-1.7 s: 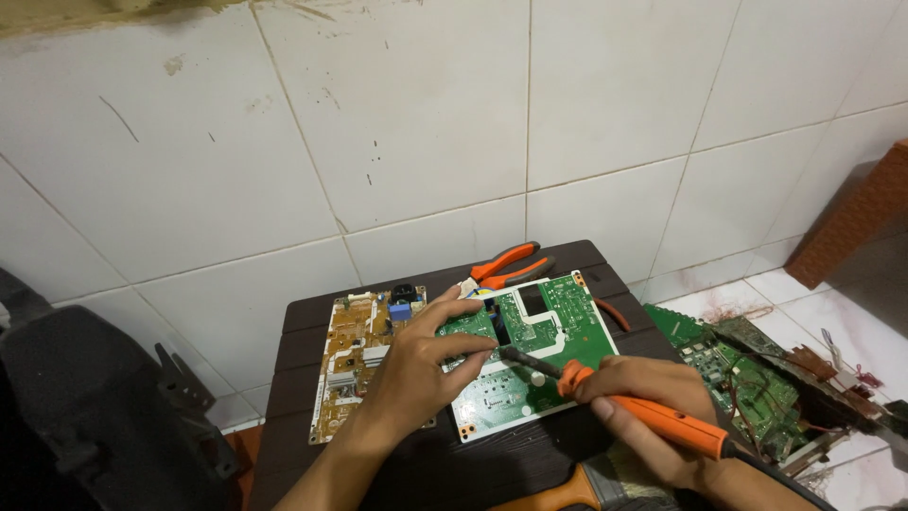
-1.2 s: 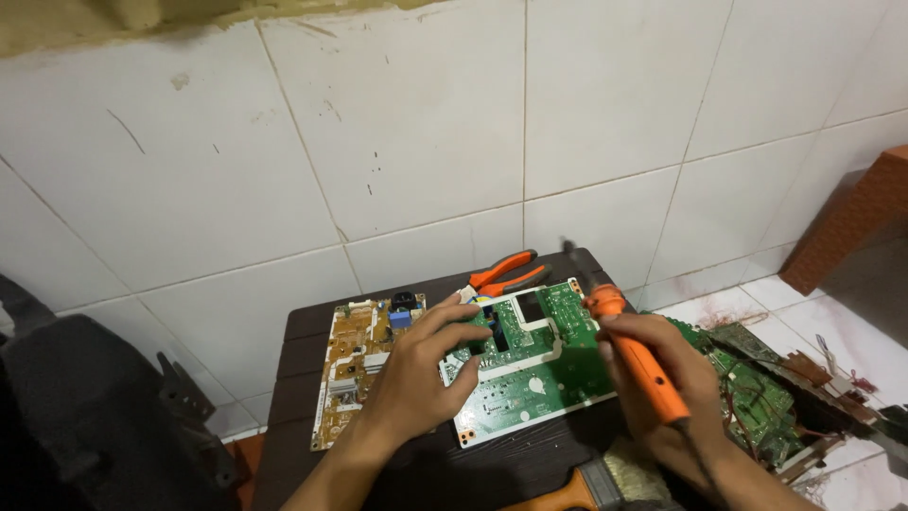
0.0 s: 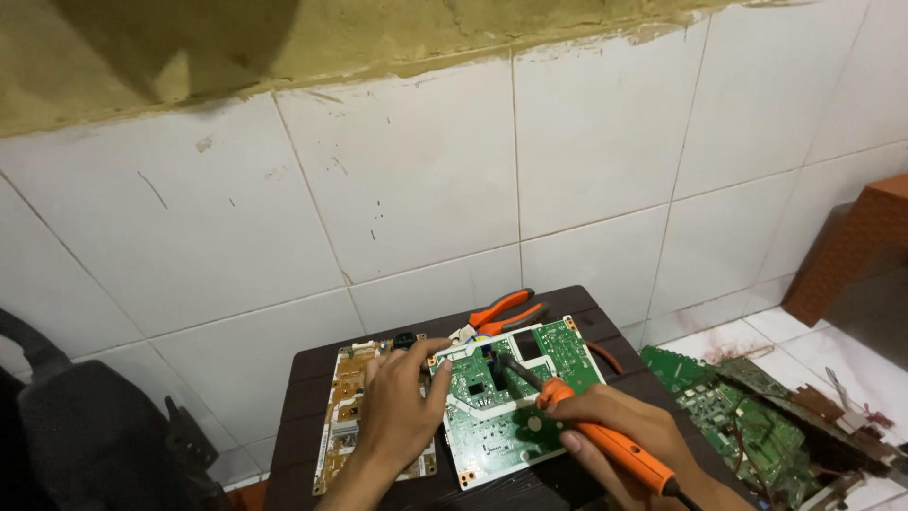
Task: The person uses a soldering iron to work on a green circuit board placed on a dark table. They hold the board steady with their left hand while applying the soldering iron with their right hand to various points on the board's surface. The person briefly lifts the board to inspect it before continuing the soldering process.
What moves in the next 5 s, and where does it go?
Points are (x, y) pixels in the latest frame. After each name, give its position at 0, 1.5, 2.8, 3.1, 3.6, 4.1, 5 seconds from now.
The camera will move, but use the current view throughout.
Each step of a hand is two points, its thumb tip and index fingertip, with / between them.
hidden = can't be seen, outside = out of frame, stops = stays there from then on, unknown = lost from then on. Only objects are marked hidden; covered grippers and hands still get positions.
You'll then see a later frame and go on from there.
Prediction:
orange soldering iron: (589, 426) (567, 441) (561, 456) (560, 448) (553, 437) (562, 432) (571, 419)
right hand: (566, 432)/(548, 417) (554, 457)/(534, 434) (544, 466)/(528, 461) (543, 459)/(531, 457) (537, 450)/(532, 456) (542, 443)/(542, 444) (555, 425)/(546, 413)

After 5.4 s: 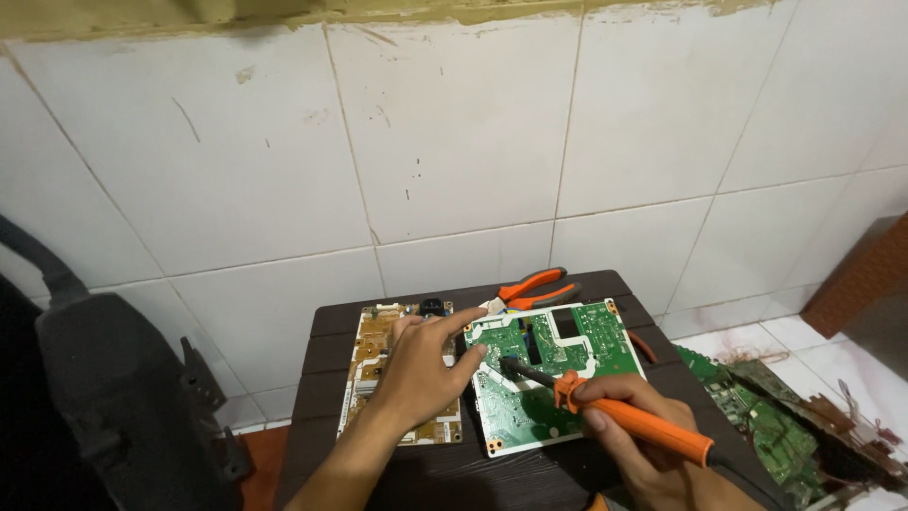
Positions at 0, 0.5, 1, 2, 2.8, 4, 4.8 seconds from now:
orange soldering iron: (610, 407) (606, 414) (603, 425) (599, 421) (594, 434) (602, 431) (696, 417)
right hand: (591, 411)/(581, 398) (587, 418)/(579, 416) (584, 426)/(570, 427) (580, 424)/(570, 426) (567, 442)/(555, 442) (582, 433)/(573, 441) (687, 393)/(662, 432)

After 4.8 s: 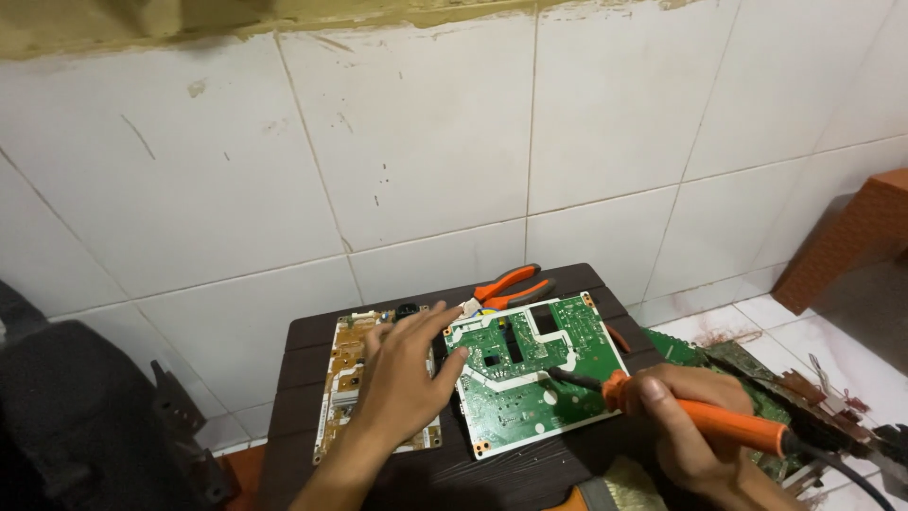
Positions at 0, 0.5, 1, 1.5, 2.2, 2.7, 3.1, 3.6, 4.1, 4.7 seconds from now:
orange soldering iron: (664, 406) (668, 411) (664, 413) (653, 413) (646, 418) (634, 416) (625, 417) stops
left hand: (467, 353)/(461, 308) (493, 377)/(495, 368) (497, 379)/(497, 367) (501, 383)/(509, 363) (507, 375)/(507, 374) stops
right hand: (653, 383)/(633, 423) (647, 391)/(634, 426) (646, 396)/(619, 415) (634, 402)/(611, 418) (627, 408)/(608, 426) (615, 412)/(595, 425) (601, 412)/(586, 426) stops

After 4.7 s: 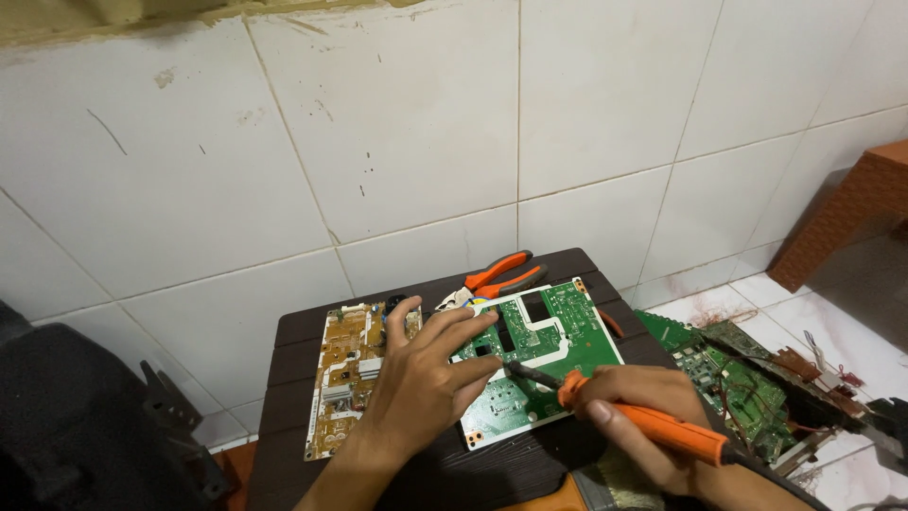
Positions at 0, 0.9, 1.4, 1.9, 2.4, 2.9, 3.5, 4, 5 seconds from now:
orange soldering iron: (616, 407) (643, 319) (644, 318) (632, 318) (630, 313) (613, 318) (643, 290) (681, 305) (672, 303)
green circuit board with white border: (531, 359) (524, 354) (524, 354) (524, 354) (527, 356) (518, 355) (534, 356) (554, 371) (541, 371)
left hand: (494, 372)/(498, 368) outside/(512, 489) outside unknown
right hand: (594, 402)/(576, 413) (604, 322)/(613, 309) (606, 325)/(618, 307) (599, 329)/(612, 308) (606, 326)/(607, 305) (593, 345)/(584, 315) (590, 331)/(617, 287) (640, 312)/(659, 294) (630, 317)/(645, 298)

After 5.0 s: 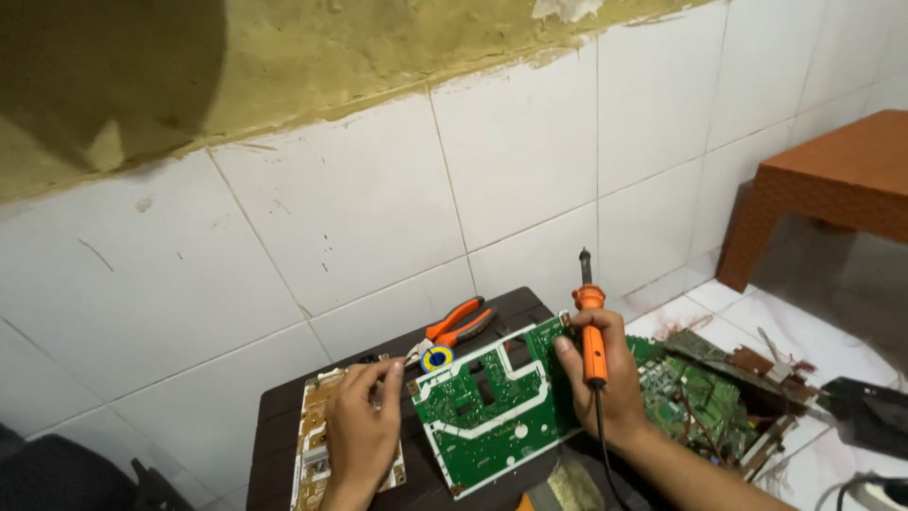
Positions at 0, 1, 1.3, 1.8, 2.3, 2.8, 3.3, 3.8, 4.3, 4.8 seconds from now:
orange soldering iron: (592, 326) (582, 329) (579, 332) (579, 334) (578, 331) (602, 366) (594, 408) stops
left hand: (398, 372)/(401, 363) (505, 417)/(443, 342) (502, 418)/(443, 349) (502, 420)/(443, 350) (502, 417)/(444, 352) (501, 413)/(437, 353) stops
right hand: (560, 344)/(571, 326) (546, 353)/(563, 330) (544, 354)/(560, 331) (544, 354)/(559, 330) (545, 353)/(560, 331) (590, 369)/(570, 359) (584, 401)/(569, 420) stops

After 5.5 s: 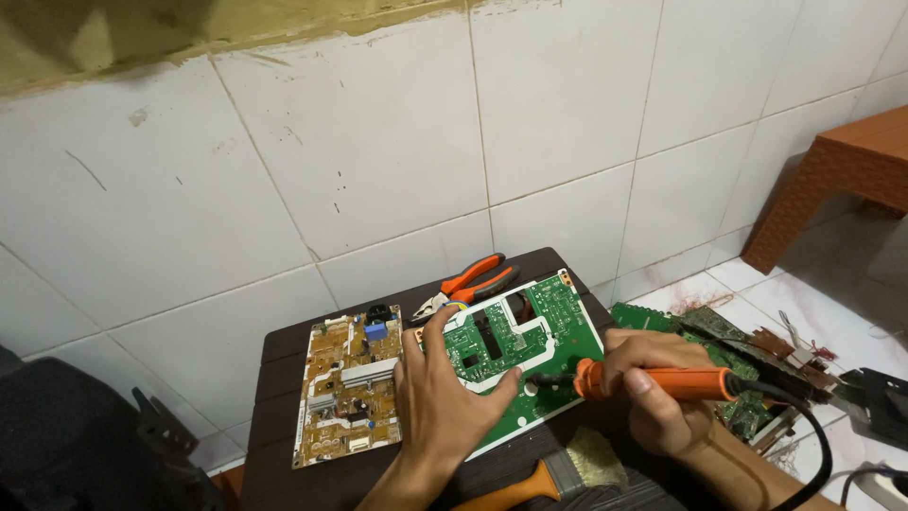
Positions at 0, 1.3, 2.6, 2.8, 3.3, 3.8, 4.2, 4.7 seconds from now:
orange soldering iron: (638, 382) (640, 382) (643, 380) (643, 379) (638, 385) (632, 394) (623, 409) (640, 386)
right hand: (631, 376)/(611, 397) (633, 376)/(612, 395) (634, 372)/(614, 393) (634, 371)/(615, 393) (630, 378)/(610, 398) (620, 393)/(604, 410) (612, 417)/(601, 426) (634, 383)/(612, 395)

